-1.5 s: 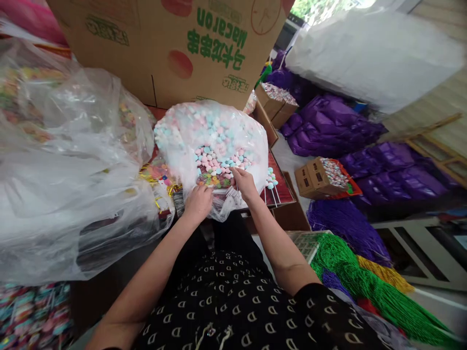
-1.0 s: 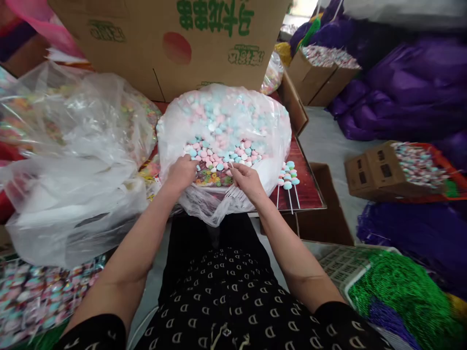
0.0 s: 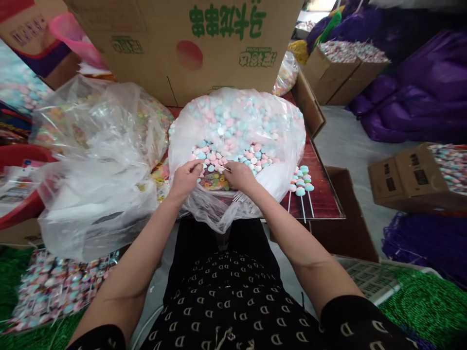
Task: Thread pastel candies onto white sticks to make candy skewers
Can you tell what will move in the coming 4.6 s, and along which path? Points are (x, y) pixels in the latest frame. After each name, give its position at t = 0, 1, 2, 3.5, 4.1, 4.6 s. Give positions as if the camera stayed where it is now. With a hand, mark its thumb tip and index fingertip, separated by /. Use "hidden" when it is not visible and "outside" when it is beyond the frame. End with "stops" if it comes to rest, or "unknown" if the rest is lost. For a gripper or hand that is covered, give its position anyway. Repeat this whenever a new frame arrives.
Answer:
white stick: hidden (238, 180) (234, 191) (240, 193) (238, 187) (235, 189)
white and blue candy: (200, 166) (221, 178) (226, 181) (238, 189) (241, 191) (237, 193)
left hand: (202, 166)/(205, 162) (228, 177)/(225, 177) (230, 182)/(230, 175) (233, 193)/(241, 183) (219, 178)/(224, 175) (220, 179)/(220, 180)
right hand: (224, 171)/(223, 174) (236, 183)/(230, 183) (236, 199)/(227, 199) (239, 197)/(233, 199) (241, 194)/(237, 202) (239, 197)/(236, 205)

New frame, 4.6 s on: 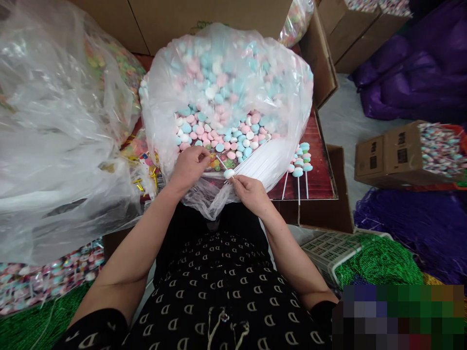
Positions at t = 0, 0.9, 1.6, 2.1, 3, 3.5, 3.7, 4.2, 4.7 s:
white stick: (226, 170) (225, 171) (230, 169) (225, 172) (241, 160) (251, 156) (237, 148) (236, 148) (238, 153)
white and blue candy: (228, 174) (225, 173) (232, 172) (227, 176) (241, 158) (250, 154) (236, 146) (234, 146) (237, 149)
yellow gummy ring: hidden (218, 159) (216, 154) (224, 170) (241, 152) (250, 148) (233, 141) (231, 141) (236, 142)
pink candy: hidden hidden hidden hidden hidden hidden (210, 145) (211, 151) (227, 157)
left hand: (208, 158)/(209, 158) (219, 162)/(217, 162) (212, 159)/(213, 158) (218, 157)/(213, 153) (205, 147)/(206, 145) (205, 147)/(207, 145) (208, 148)/(209, 141) (210, 152)/(212, 149) (225, 159)/(226, 156)
right hand: (231, 179)/(227, 187) (227, 178)/(220, 184) (233, 178)/(227, 184) (230, 183)/(223, 187) (238, 166)/(234, 170) (244, 159)/(242, 167) (237, 156)/(234, 158) (234, 158)/(233, 159) (225, 160)/(228, 158)

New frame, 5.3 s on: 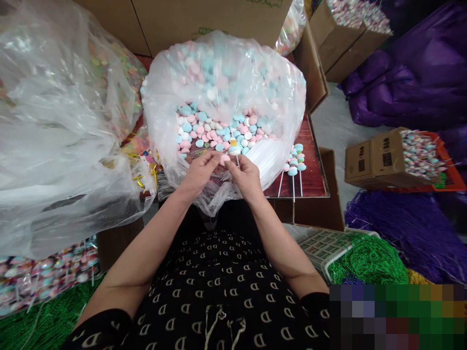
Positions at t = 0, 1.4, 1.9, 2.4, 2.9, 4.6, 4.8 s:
white stick: (236, 154) (227, 168) (226, 170) (228, 171) (226, 172) (229, 170) (234, 163)
white and blue candy: (234, 150) (230, 173) (228, 175) (230, 175) (228, 176) (229, 168) (234, 161)
yellow gummy ring: (233, 143) (227, 167) (226, 169) (226, 169) (225, 170) hidden (231, 157)
pink candy: (225, 159) (214, 149) (216, 150) (218, 155) (216, 154) hidden (229, 152)
left hand: (223, 157)/(224, 158) (217, 150)/(211, 149) (220, 154)/(214, 148) (220, 160)/(217, 153) (218, 159)/(218, 151) (225, 151)/(229, 159) (217, 141)/(221, 145)
right hand: (225, 160)/(224, 158) (230, 182)/(222, 183) (231, 183)/(222, 185) (231, 182)/(223, 186) (229, 183)/(221, 188) (223, 172)/(220, 178) (232, 167)/(228, 172)

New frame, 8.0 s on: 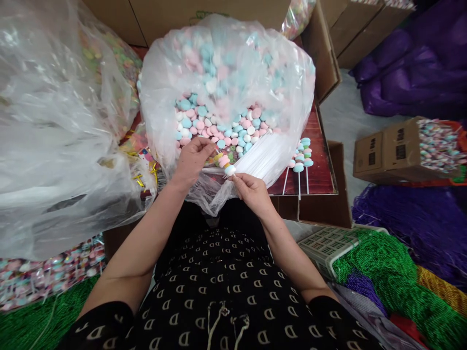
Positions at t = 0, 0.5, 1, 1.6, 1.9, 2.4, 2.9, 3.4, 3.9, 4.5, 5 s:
white stick: (228, 168) (230, 165) (236, 163) (237, 163) (236, 159) (232, 153) (229, 151) (227, 152) (237, 147) (237, 150) (230, 173)
white and blue candy: (230, 170) (231, 165) (238, 165) (237, 164) (236, 161) (232, 153) (228, 149) (226, 151) (237, 145) (236, 149) (231, 174)
yellow gummy ring: (227, 165) (229, 161) (235, 161) (235, 160) (234, 156) (229, 148) (225, 144) (224, 146) (236, 139) (235, 143) (228, 170)
pink candy: (224, 161) (226, 157) (233, 156) (233, 155) (232, 151) (226, 143) (223, 138) (221, 140) (235, 132) (234, 136) (225, 165)
yellow gummy ring: (220, 157) (224, 152) (231, 151) (231, 149) (229, 145) (223, 137) (220, 132) (218, 134) (234, 124) (232, 128) (222, 159)
red gummy ring: (216, 149) (223, 149) (230, 148) (230, 146) (228, 141) (221, 133) (219, 128) (217, 129) (234, 120) (231, 123) (221, 156)
pale pink and white candy: hidden hidden hidden hidden hidden hidden (222, 158) (223, 155) (224, 152) (223, 152) (216, 146)
left hand: (215, 145)/(212, 147) (205, 143)/(210, 139) (200, 142)/(201, 141) (213, 142)/(216, 136) (211, 142)/(213, 135) (216, 149)/(211, 145) (219, 153)/(216, 152) (223, 154)/(224, 153) (232, 157)/(227, 154) (230, 155)/(231, 154) (218, 145)/(219, 143)
right hand: (230, 176)/(226, 182) (231, 173)/(227, 179) (237, 172)/(232, 177) (238, 171)/(232, 175) (237, 169)/(232, 171) (229, 160)/(226, 157) (221, 159)/(224, 161) (222, 158)/(223, 160) (233, 152)/(225, 158) (230, 155)/(228, 156) (233, 182)/(226, 186)

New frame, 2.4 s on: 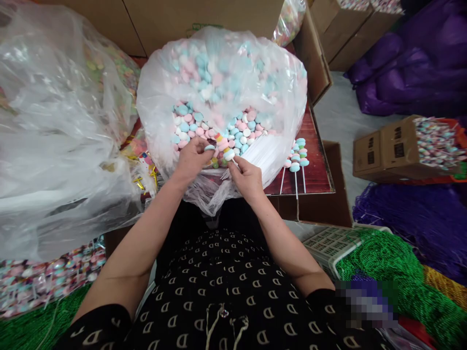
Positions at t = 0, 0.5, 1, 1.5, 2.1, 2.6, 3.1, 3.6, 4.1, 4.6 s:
white stick: (229, 155) (226, 153) (224, 154) (233, 149) (233, 151) (227, 174) (227, 173) (225, 172) (217, 171) (229, 173)
white and blue candy: (229, 155) (225, 151) (223, 153) (233, 147) (232, 150) (228, 175) (229, 174) (224, 171) (216, 170) (229, 172)
yellow gummy ring: (226, 150) (222, 146) (221, 148) (232, 141) (231, 145) (224, 171) (226, 170) (221, 167) (215, 166) (227, 167)
pink candy: (223, 145) (220, 140) (217, 142) (230, 134) (229, 138) (222, 166) (223, 165) (218, 162) (213, 161) (226, 162)
yellow gummy ring: (220, 139) (217, 135) (215, 137) (230, 126) (228, 130) (219, 161) (220, 161) (216, 159) (211, 157) hidden
red gummy ring: (218, 136) (215, 131) (213, 132) (229, 123) (227, 126) (218, 158) (218, 158) hidden hidden hidden
pale pink and white candy: hidden (220, 160) (220, 157) (221, 154) (221, 154) (213, 149) (214, 151) (213, 154) (208, 151) (219, 152)
left hand: (214, 151)/(208, 148) (217, 155)/(214, 154) (220, 156)/(222, 154) (229, 158)/(224, 156) (226, 157)/(228, 156) (215, 147)/(217, 145) (219, 153)/(217, 147) (212, 156)/(215, 149) (210, 151)/(209, 145) (225, 137)/(225, 146)
right hand: (226, 162)/(224, 159) (218, 161)/(221, 162) (219, 160)/(221, 161) (229, 153)/(222, 159) (227, 157)/(226, 157) (230, 183)/(224, 186) (230, 180)/(225, 185) (223, 178)/(217, 184) (217, 176)/(210, 180) (230, 178)/(225, 182)

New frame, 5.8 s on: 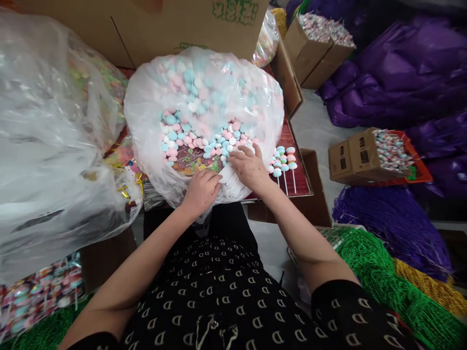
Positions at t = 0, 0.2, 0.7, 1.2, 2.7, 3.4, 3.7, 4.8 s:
white stick: hidden hidden (218, 164) (209, 172) (216, 172) (215, 169) (203, 157) (206, 160)
white candy: hidden hidden hidden hidden hidden hidden (177, 151) (197, 161)
left hand: (218, 183)/(223, 179) (216, 184)/(221, 177) (209, 169)/(210, 164) (203, 164)/(205, 161) (160, 152)/(166, 149) (177, 157)/(181, 157) (178, 154)/(180, 150) (200, 164)/(201, 159)
right hand: (233, 163)/(226, 163) (235, 160)/(229, 166) (228, 161)/(222, 161) (222, 182)/(216, 182) (216, 179)/(210, 179) (217, 175)/(208, 171) (203, 159)/(201, 163) (200, 165)/(197, 162)

